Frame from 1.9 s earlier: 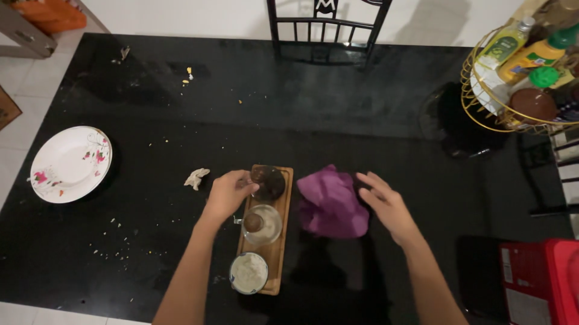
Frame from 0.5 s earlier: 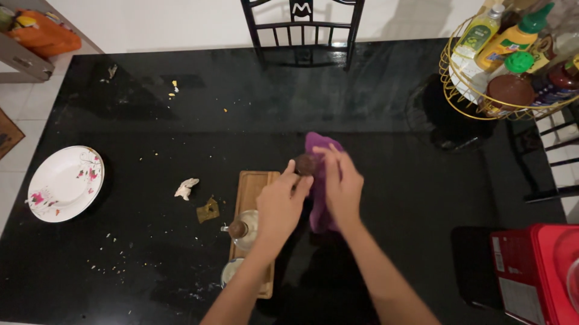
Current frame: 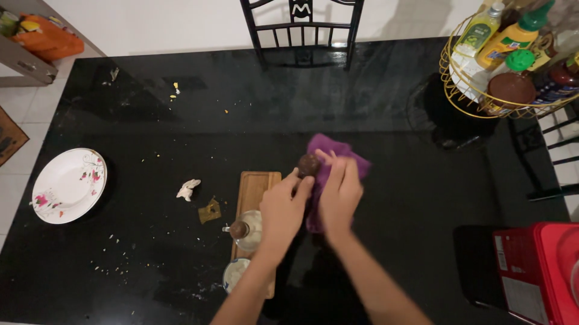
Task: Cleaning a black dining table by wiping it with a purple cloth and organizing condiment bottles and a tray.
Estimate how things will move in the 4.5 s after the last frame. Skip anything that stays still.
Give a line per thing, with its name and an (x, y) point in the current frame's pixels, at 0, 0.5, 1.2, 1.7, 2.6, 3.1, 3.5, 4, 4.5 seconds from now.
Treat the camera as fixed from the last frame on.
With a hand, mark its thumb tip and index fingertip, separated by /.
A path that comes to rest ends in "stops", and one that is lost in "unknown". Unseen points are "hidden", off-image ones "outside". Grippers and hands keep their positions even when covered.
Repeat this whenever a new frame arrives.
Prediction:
purple cloth: (331, 176) (354, 186) (348, 189) (360, 167) (326, 217) (343, 214) (352, 217) (358, 219) (367, 217)
glass cruet with dark liquid: (307, 175) (329, 182) (319, 135) (337, 153) (323, 175) (266, 158) (250, 186) (255, 183) (258, 183)
left hand: (307, 178)/(301, 178) (283, 168)/(286, 187) (300, 143)/(308, 153) (319, 129)/(312, 144) (268, 112)/(300, 135) (246, 118)/(258, 140) (214, 151)/(244, 164) (238, 157)/(247, 164) (233, 244)/(228, 225)
right hand: (340, 158)/(330, 161) (361, 138)/(335, 147) (384, 167)/(369, 168) (382, 114)/(363, 129) (346, 157)/(324, 158) (361, 172)/(352, 184) (375, 182)/(362, 194) (383, 186)/(373, 197) (393, 187)/(384, 193)

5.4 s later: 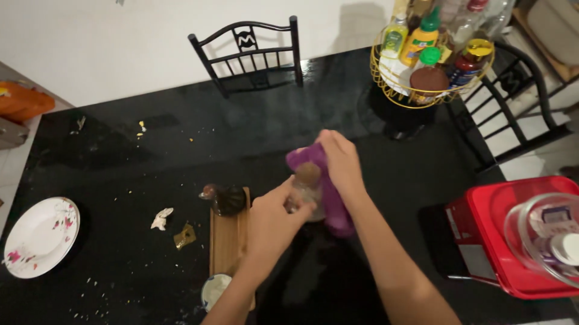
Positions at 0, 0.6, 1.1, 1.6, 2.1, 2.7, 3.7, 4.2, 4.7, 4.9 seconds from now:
purple cloth: (327, 190) (337, 179) (308, 209) (315, 215) (338, 225) (336, 220) (327, 261) (318, 273) stops
clear glass cruet with garlic: (308, 191) (308, 191) (313, 159) (320, 160) (308, 197) (222, 245) (229, 244) stops
wooden tray: (230, 246) (230, 246) (230, 246) (230, 246) (230, 246) (230, 246) (230, 246) (230, 246) (210, 266) (207, 262)
left hand: (311, 202)/(298, 175) (296, 191)/(278, 194) (289, 157)/(275, 164) (308, 177)/(302, 169) (291, 206)/(287, 193) (201, 253)/(196, 250) (244, 271)/(201, 262) (230, 289)/(185, 302) (183, 313)/(176, 323) (177, 318)/outside
right hand: (327, 132)/(319, 146) (330, 123)/(324, 137) (332, 163)/(306, 170) (330, 186)/(317, 184) (322, 201)/(315, 194) (339, 190)/(329, 187) (277, 288)/(282, 274) (253, 171)/(252, 175) (198, 174)/(202, 205) (190, 175)/(199, 200)

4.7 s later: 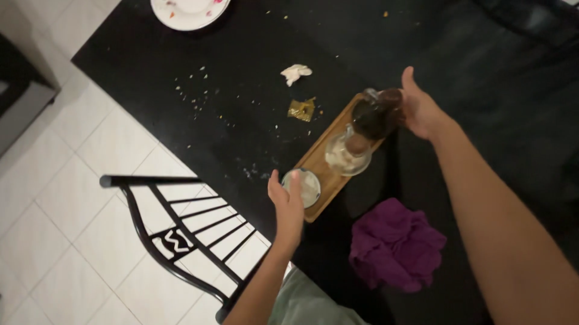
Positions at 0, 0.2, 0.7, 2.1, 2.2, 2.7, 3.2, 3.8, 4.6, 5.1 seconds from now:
glass cruet with dark liquid: (375, 115) (375, 115) (375, 115) (375, 115) (375, 115) (375, 115) (375, 115) outside outside outside
clear glass cruet with garlic: (349, 153) (349, 153) (349, 153) (349, 153) (349, 153) (349, 153) (349, 153) (573, 229) outside outside
small bowl of salt: (303, 188) (303, 188) (303, 188) (303, 188) (303, 188) (482, 188) (524, 166) (572, 153) stops
wooden tray: (337, 159) (334, 152) (346, 152) (550, 217) outside stops
left hand: (296, 176)/(275, 170) (288, 174)/(273, 178) (297, 159)/(287, 163) (471, 233)/(459, 151) (465, 239)/(479, 164) (518, 254)/(563, 180) (505, 185)/(536, 147) (570, 264)/outside outside (537, 247)/outside
right hand: (411, 65)/(373, 97) (403, 59)/(374, 90) (410, 72)/(392, 97) outside (563, 272)/(568, 273) (390, 260)/(413, 234) outside outside outside (385, 239)/(398, 225)

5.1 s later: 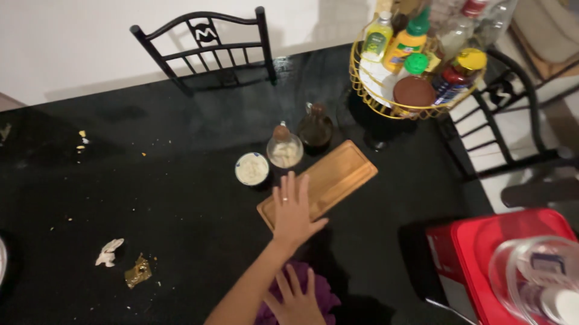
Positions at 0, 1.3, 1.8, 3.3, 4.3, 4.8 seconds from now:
purple cloth: (299, 293) (284, 202) (335, 181) (309, 247) (344, 256) (343, 263)
wooden tray: (318, 188) (286, 193) (285, 208) (267, 222) (334, 223) (379, 183)
left hand: (326, 213)/(300, 171) (261, 183)/(295, 191) (263, 200)/(306, 213) (235, 261)/(261, 234) (333, 230)/(330, 225) (400, 201)/(359, 178)
right hand: (270, 305)/(266, 285) (271, 241)/(274, 206) (333, 197)/(349, 162) (285, 265)/(279, 238) (326, 285)/(333, 256) outside

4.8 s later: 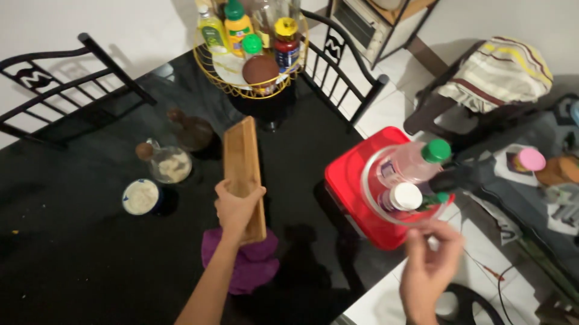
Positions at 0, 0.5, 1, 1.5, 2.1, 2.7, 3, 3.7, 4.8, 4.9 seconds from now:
wooden tray: (244, 179) (240, 189) (239, 191) (237, 192) (251, 169) (251, 164) (253, 165) (255, 163) (243, 174) (243, 174)
red lidded container with bowl of bottles on top: (385, 188) (376, 192) (330, 139) (311, 126) (294, 128) (294, 128) (294, 128) (300, 122) (301, 129) (301, 129)
left hand: (263, 190)/(225, 181) (263, 199)/(218, 187) (262, 201)/(215, 189) (261, 200)/(212, 191) (275, 172)/(234, 173) (263, 178)/(242, 167) (244, 184)/(227, 167) (247, 180)/(237, 170) (137, 184)/(102, 164) (139, 182)/(103, 160)
right hand: (404, 233)/(416, 224) (409, 230)/(407, 220) (351, 166)/(360, 162) (334, 144)/(345, 140) (333, 207)/(332, 195) (327, 177)/(326, 164) (322, 149)/(333, 152) (319, 152)/(319, 160) (235, 178)/(245, 163) (213, 174)/(219, 158)

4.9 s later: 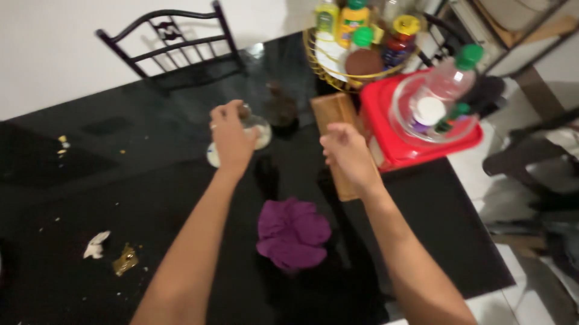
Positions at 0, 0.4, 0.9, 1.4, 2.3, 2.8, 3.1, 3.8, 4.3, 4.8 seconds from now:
glass cruet with dark liquid: (281, 107) (281, 107) (297, 122) (332, 119) (328, 107) stops
clear glass cruet with garlic: (255, 131) (255, 131) (255, 131) (255, 131) (243, 147) (307, 134) (347, 139) (344, 142) stops
small bowl of salt: (214, 155) (214, 155) (214, 155) (214, 155) (214, 155) (219, 150) (225, 151) (248, 146) (360, 168) (369, 166)
left hand: (256, 130)/(239, 103) (249, 136)/(234, 106) (237, 133)/(226, 108) (336, 202)/(336, 173) (302, 187)/(304, 172) (238, 164)/(236, 152) (239, 171)/(223, 139) (257, 161)/(237, 130) (368, 190)/(358, 145) (385, 190)/(367, 156)
right hand: (323, 139)/(328, 128) (278, 105)/(254, 84) (299, 111)/(287, 102) (339, 113)/(335, 112) (211, 140)/(231, 123) (302, 120)/(296, 111) (345, 128)/(335, 119) (347, 130)/(334, 108) (393, 136)/(383, 114) (405, 139)/(399, 118)

